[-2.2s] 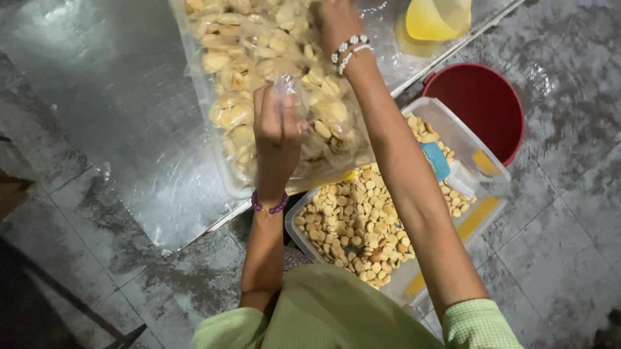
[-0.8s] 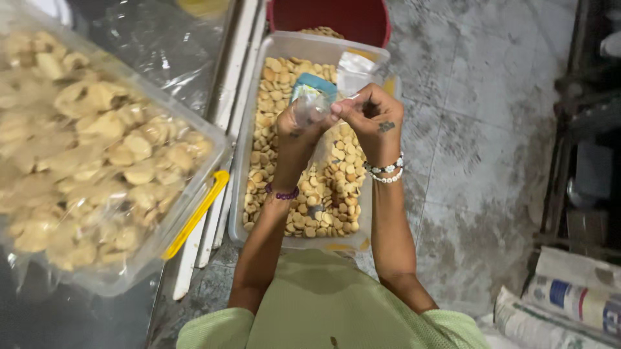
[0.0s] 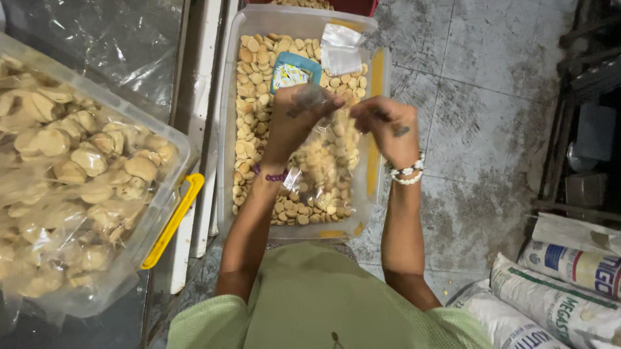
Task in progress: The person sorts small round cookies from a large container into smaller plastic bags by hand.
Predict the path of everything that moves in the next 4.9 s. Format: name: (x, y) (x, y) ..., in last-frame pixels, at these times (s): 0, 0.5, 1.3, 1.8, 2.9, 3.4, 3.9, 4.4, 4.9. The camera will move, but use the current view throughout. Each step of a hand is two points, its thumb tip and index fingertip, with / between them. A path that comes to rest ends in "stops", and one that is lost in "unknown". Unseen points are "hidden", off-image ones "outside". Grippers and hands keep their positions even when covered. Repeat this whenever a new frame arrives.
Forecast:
small clear plastic bag: (323, 145) (312, 167) (272, 128) (285, 113) (254, 135) (270, 134) (262, 143) (272, 143) (281, 148)
handful of round cookies: hidden hidden hidden hidden hidden hidden hidden (312, 136) (328, 149)
left hand: (341, 103)/(339, 101) (302, 142)/(304, 146) (256, 134)/(262, 114) (280, 113)/(279, 101) (246, 143)/(243, 122) (261, 143)/(262, 121) (250, 151)/(252, 129) (259, 154)/(259, 130) (272, 153)/(274, 135)
right hand: (356, 107)/(353, 108) (322, 147)/(326, 153) (304, 84)/(298, 81) (306, 90)/(306, 87) (254, 102)/(247, 81) (277, 141)/(277, 138) (292, 144)/(300, 124) (309, 134)/(310, 129) (336, 136)/(326, 135)

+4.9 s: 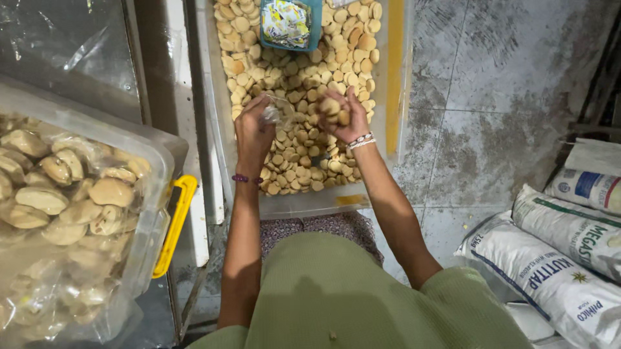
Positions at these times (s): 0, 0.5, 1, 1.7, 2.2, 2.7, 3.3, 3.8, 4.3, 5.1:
small clear plastic bag: (278, 112) (283, 112) (303, 107) (306, 108) (286, 116) (288, 117) (290, 114) (297, 111) (300, 94) (46, 141)
handful of round cookies: (334, 110) (331, 110) (327, 110) (321, 96) hidden hidden hidden hidden hidden hidden
handful of round cookies: hidden hidden hidden hidden hidden (319, 110) (323, 101) (308, 105) hidden hidden
left hand: (267, 118)/(270, 97) (277, 117)/(277, 95) (295, 119)/(297, 93) (292, 114)/(295, 95) (278, 124)/(279, 102) (279, 122)/(280, 99) (279, 121)/(284, 94) (308, 116)/(300, 98) (293, 87)/(283, 79) outside
right hand: (344, 95)/(332, 92) (316, 90)/(318, 83) (321, 95)/(313, 96) (331, 110)/(327, 93) (333, 113)/(329, 107) (319, 117)/(316, 100) (328, 98)/(321, 94) (315, 109)/(307, 96) (334, 113)/(322, 107) (39, 115)/(27, 114)

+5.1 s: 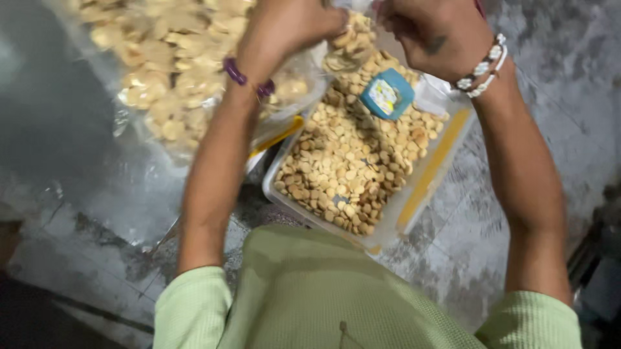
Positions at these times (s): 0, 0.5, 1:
small clear plastic bag: (351, 41) outside outside

